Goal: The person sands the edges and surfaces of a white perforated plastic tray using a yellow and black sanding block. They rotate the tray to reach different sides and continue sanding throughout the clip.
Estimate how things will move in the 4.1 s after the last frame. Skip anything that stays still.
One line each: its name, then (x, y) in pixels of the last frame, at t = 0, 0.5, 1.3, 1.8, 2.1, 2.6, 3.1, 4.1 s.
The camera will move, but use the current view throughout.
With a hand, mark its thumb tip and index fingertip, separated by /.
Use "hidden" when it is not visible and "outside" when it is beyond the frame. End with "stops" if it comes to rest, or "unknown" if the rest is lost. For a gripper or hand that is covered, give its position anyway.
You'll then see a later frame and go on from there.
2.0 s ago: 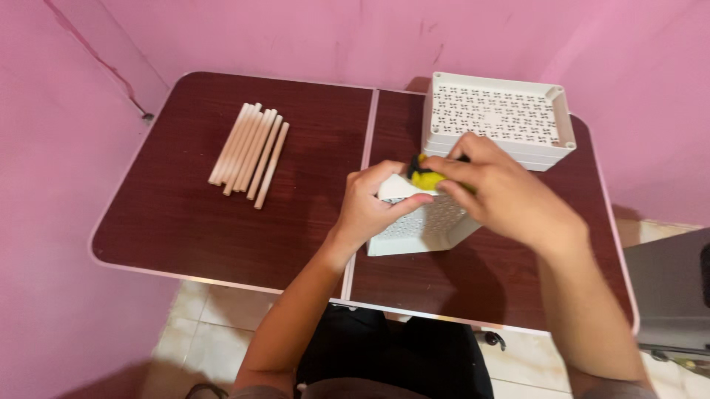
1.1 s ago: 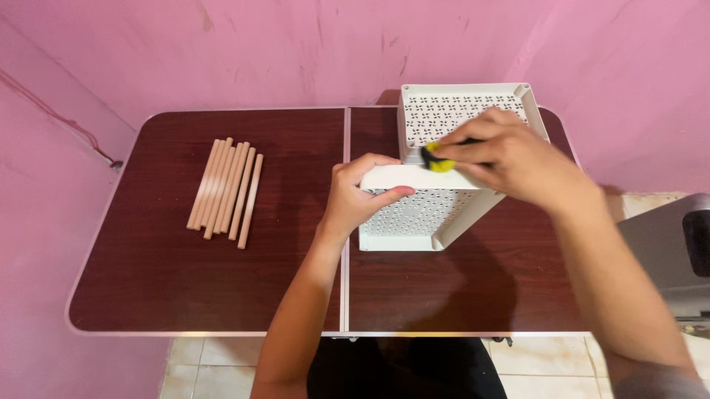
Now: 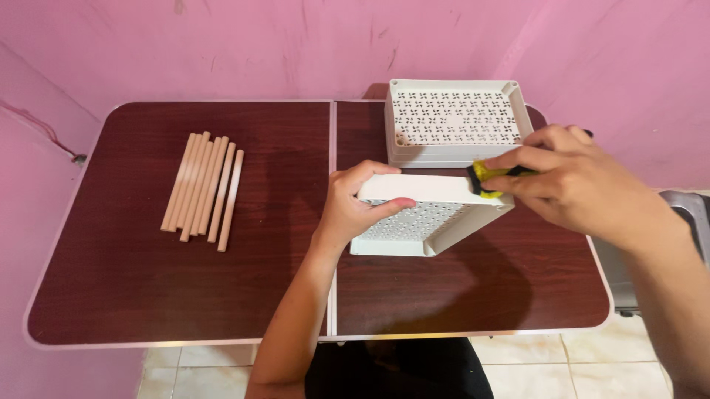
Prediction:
white perforated plastic tray: (423, 212) (417, 214) (426, 217) (428, 216) (428, 220) (430, 217) (433, 214) (442, 210)
yellow and black sanding block: (494, 178) (441, 172) (453, 172) (442, 179) (473, 178) (430, 186) (436, 180) (512, 162)
left hand: (412, 202)/(396, 175) (413, 201)/(398, 175) (419, 201)/(403, 177) (418, 201)/(404, 180) (423, 202)/(407, 180) (419, 198)/(401, 179) (422, 199)/(407, 179) (428, 202)/(409, 180)
right hand: (511, 207)/(491, 191) (452, 197)/(431, 182) (454, 198)/(443, 173) (438, 200)/(446, 168) (474, 191)/(479, 160) (434, 204)/(436, 172) (439, 197)/(442, 165) (509, 174)/(513, 147)

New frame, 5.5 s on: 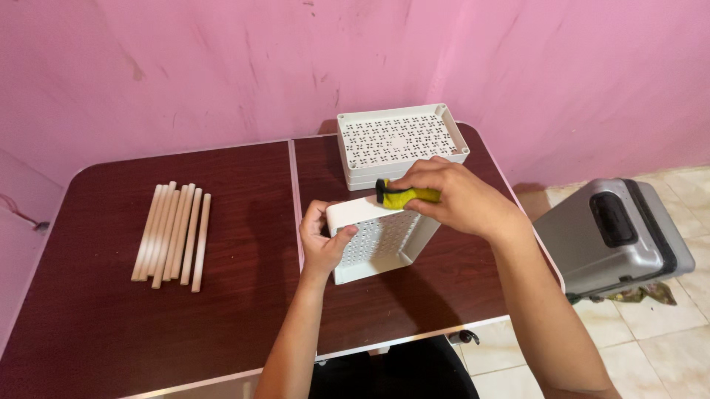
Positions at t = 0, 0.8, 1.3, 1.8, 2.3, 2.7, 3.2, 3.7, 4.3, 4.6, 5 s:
white perforated plastic tray: (380, 233) (383, 238) (385, 235) (392, 234) (397, 234) (395, 232) (401, 226) stops
yellow and black sanding block: (404, 195) (404, 201) (408, 200) (348, 219) (493, 192) (411, 205) (468, 178) (411, 194) (415, 196) (460, 172) (391, 193)
left hand: (357, 226)/(340, 214) (364, 233)/(352, 217) (361, 233)/(349, 218) (359, 231)/(347, 214) (365, 234)/(351, 220) (369, 233)/(353, 221) stops
right hand: (409, 211)/(391, 187) (409, 220)/(386, 197) (417, 216)/(392, 197) (360, 240)/(342, 218) (489, 200)/(495, 176) (414, 223)/(417, 193) (468, 190)/(478, 164) (415, 213)/(418, 182) (422, 214)/(424, 184) (461, 179)/(466, 154) (401, 213)/(395, 187)

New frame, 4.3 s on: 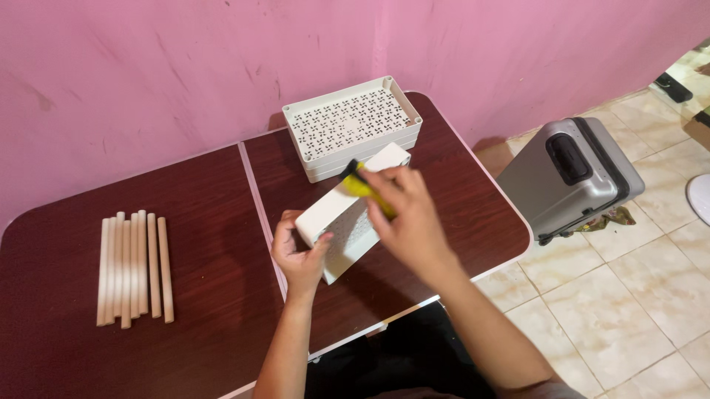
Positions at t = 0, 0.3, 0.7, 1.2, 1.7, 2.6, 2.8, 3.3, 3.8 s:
yellow and black sanding block: (362, 184) (403, 148) (334, 187) (342, 181) (340, 187) (303, 235) (399, 161) (317, 202) (407, 158)
right hand: (373, 201)/(368, 169) (406, 154)/(405, 128) (349, 205)/(337, 179) (351, 195)/(344, 167) (354, 202)/(332, 182) (328, 251)/(298, 235) (404, 181)/(390, 151) (326, 223)/(311, 193) (402, 163)/(401, 138)

